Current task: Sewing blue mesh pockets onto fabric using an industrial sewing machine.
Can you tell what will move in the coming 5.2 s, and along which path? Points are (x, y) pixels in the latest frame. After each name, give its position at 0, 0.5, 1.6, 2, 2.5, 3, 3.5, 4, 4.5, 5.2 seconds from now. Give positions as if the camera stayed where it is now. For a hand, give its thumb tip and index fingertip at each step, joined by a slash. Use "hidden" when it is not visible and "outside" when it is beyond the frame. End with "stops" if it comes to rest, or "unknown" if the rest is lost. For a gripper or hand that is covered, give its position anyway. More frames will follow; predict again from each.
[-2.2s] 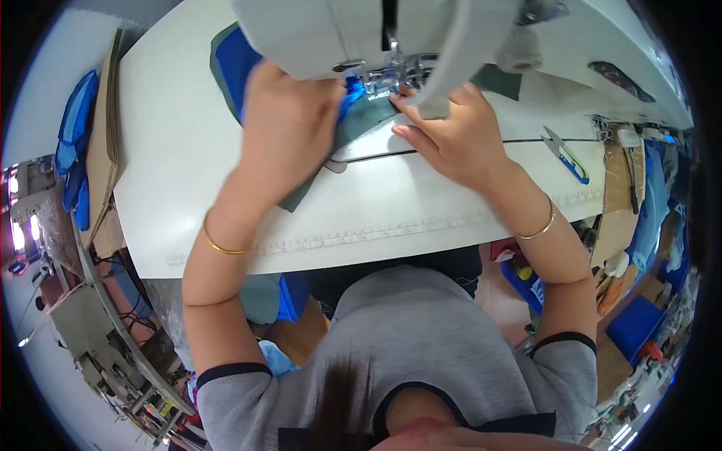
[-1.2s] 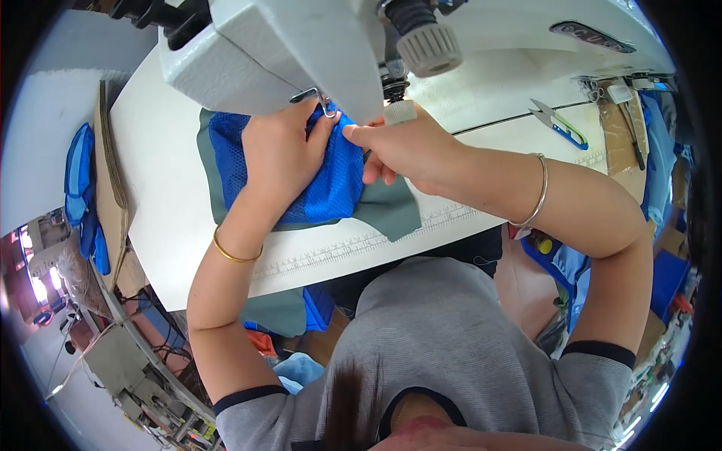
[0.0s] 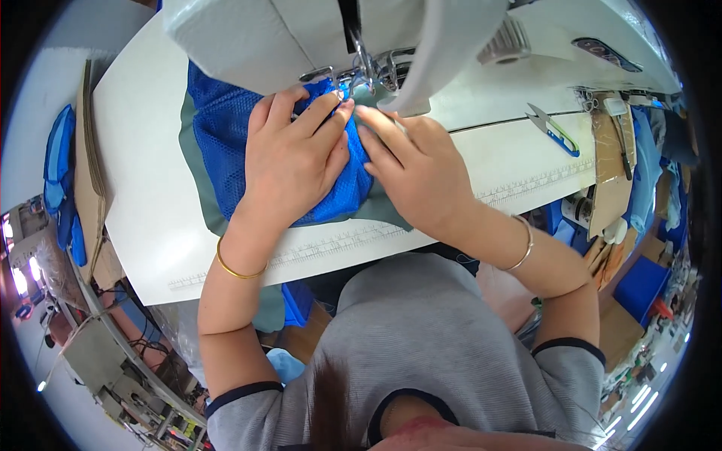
gray-green fabric panel with blue mesh pockets: (282, 147) (265, 151) (280, 127) (275, 119) (266, 120) (258, 108) (273, 133) (308, 120) (294, 132) (285, 130)
blue and green thread snips: (554, 131) (554, 131) (554, 131) (554, 131) (554, 131) (554, 131) (554, 131) (560, 124) (421, 125) (411, 127)
left hand: (339, 136)/(345, 110) (340, 133)/(346, 110) (344, 203)/(356, 181) (343, 190)/(356, 149) (345, 192)/(357, 152) (345, 159)/(353, 124) (347, 170)/(358, 150) (340, 164)/(355, 146) (339, 167)/(357, 148) (338, 171)/(355, 148)
right hand: (368, 172)/(372, 149) (383, 176)/(374, 134) (360, 166)/(362, 187) (361, 174)/(372, 198) (390, 205)/(383, 178) (393, 175)/(385, 147) (399, 180)/(388, 160) (560, 131)/(565, 120) (427, 139)/(409, 120) (414, 139)/(402, 129)

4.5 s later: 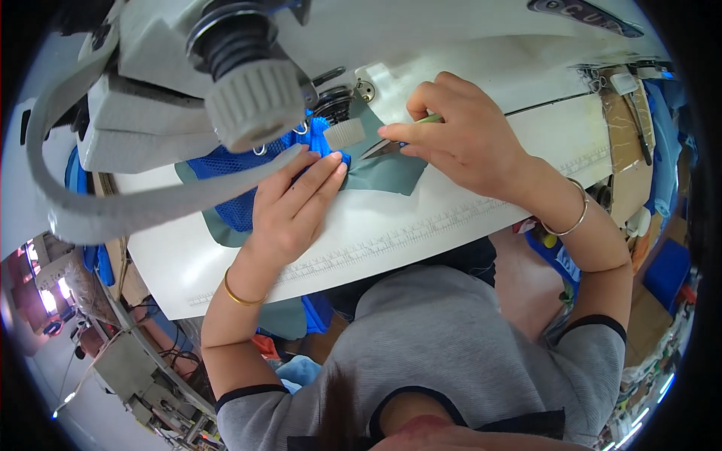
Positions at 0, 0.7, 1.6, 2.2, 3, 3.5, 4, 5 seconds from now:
gray-green fabric panel with blue mesh pockets: (276, 158) (267, 157) (244, 143) (223, 123) (221, 114) (227, 112) (210, 112) (236, 170)
blue and green thread snips: (400, 135) (391, 138) (374, 149) (380, 158) (387, 169) (386, 146) (385, 147) (379, 161)
left hand: (327, 186)/(339, 167) (326, 191)/(337, 167) (333, 181)/(337, 164) (316, 147)/(325, 132) (308, 137)/(314, 128) (313, 118)/(304, 105) (307, 118)/(298, 95) (292, 109)/(289, 97)
right hand: (412, 148)/(388, 131) (398, 149)/(384, 141) (397, 154)/(383, 144) (389, 115)/(388, 104) (386, 140)/(357, 131) (395, 115)/(351, 109) (386, 120)/(365, 114) (385, 131)/(336, 118)

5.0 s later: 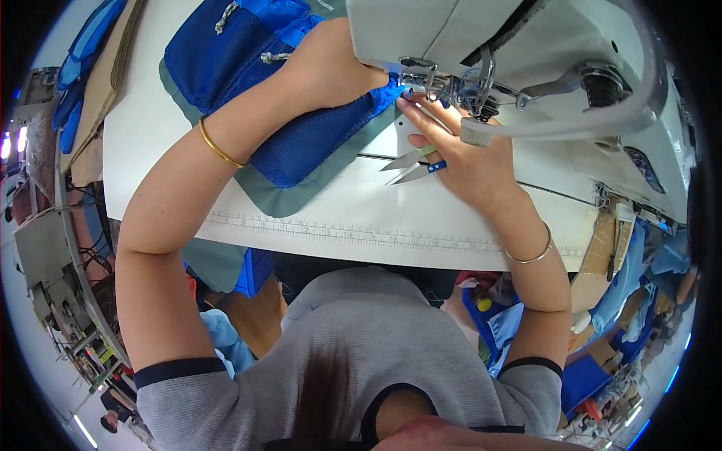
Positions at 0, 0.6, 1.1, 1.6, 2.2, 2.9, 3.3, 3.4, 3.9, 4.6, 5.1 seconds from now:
gray-green fabric panel with blue mesh pockets: (282, 96) (277, 122) (280, 132) (288, 137) (296, 129) (199, 242) (138, 427) (148, 437) (153, 381) (148, 419) (172, 373)
blue and green thread snips: (417, 165) (425, 158) (427, 166) (427, 164) (417, 148) (421, 131) (462, 114) (461, 109) (472, 112) (478, 112) (492, 180)
left hand: (379, 76)/(380, 65) (378, 75)/(369, 75) (379, 78)/(370, 93) (382, 70)/(379, 85) (378, 51)/(369, 67) (224, 149)/(215, 162) (109, 408)/(105, 399) (117, 444)/(108, 436) (132, 346)/(131, 350) (109, 413)/(115, 420) (145, 345)/(128, 364)
right hand: (429, 143)/(403, 108) (436, 137)/(413, 108) (437, 138)/(408, 112) (439, 138)/(414, 109) (431, 134)/(410, 99) (438, 120)/(417, 101) (472, 106)/(438, 78) (472, 104)/(441, 77) (474, 101)/(449, 77) (479, 102)/(456, 78) (494, 168)/(473, 140)

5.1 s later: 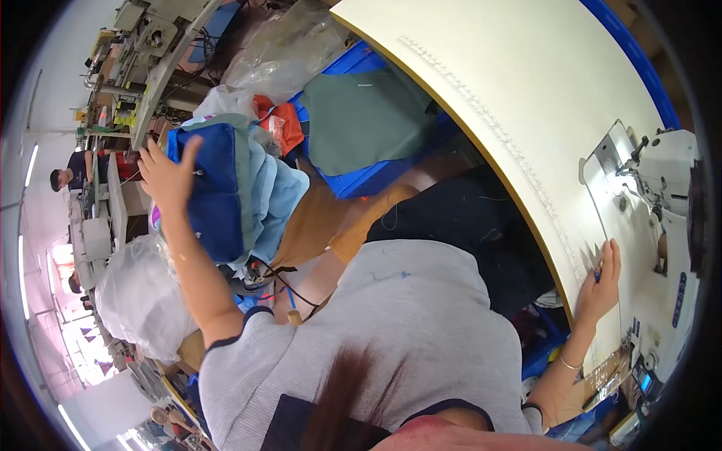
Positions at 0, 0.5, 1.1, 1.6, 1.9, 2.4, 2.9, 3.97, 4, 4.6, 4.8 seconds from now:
gray-green fabric panel with blue mesh pockets: (212, 189) (205, 195) (159, 161) (159, 161) (159, 161) (159, 161) (159, 161) (127, 152) (124, 150) (230, 127) (419, 167)
blue and green thread snips: (597, 271) (598, 270) (601, 275) (603, 275) (603, 274) (602, 276) (605, 277) (577, 270) (575, 266) (491, 227) (495, 176)
light blue fabric panel with purple trim: (257, 186) (257, 186) (257, 186) (216, 197) (208, 191) (225, 202) (216, 213) (309, 158) stops
left hand: (194, 143)/(151, 143) (171, 183)/(158, 161) (246, 197)/(229, 171) (209, 189)/(184, 162) (200, 181)/(172, 156) (200, 173)/(171, 161) (165, 196)/(163, 195) (122, 168)/(119, 174) (114, 165)/(111, 171) (266, 173)/(253, 143) (394, 221)/(394, 193)
right hand: (601, 265)/(607, 238) (604, 264)/(609, 238) (606, 268)/(611, 242) (608, 268)/(614, 243) (606, 268)/(613, 242) (605, 268)/(612, 242) (610, 268)/(618, 246) (591, 254)/(595, 232) (586, 248)/(589, 227) (489, 215)/(467, 199) (464, 182)/(464, 181)

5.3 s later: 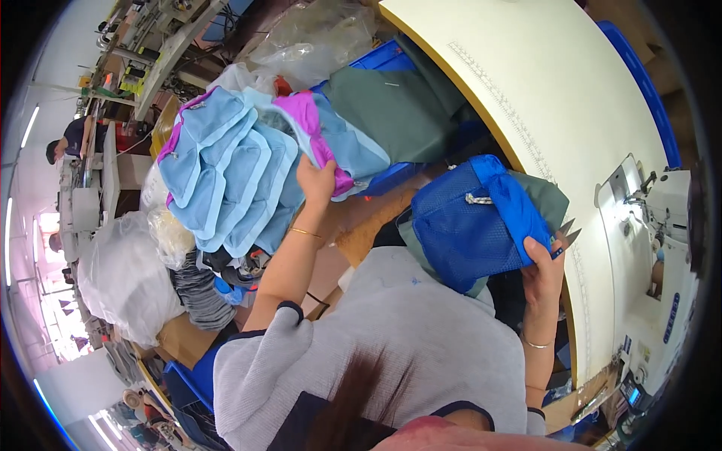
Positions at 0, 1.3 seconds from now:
gray-green fabric panel with blue mesh pockets: (479, 223) (418, 158)
blue and green thread snips: (562, 241) (499, 171)
light blue fabric panel with purple trim: (322, 138) (195, 181)
left hand: (332, 157)/(316, 149) (380, 206)/(360, 152)
right hand: (529, 236)/(540, 218) (459, 179)/(448, 189)

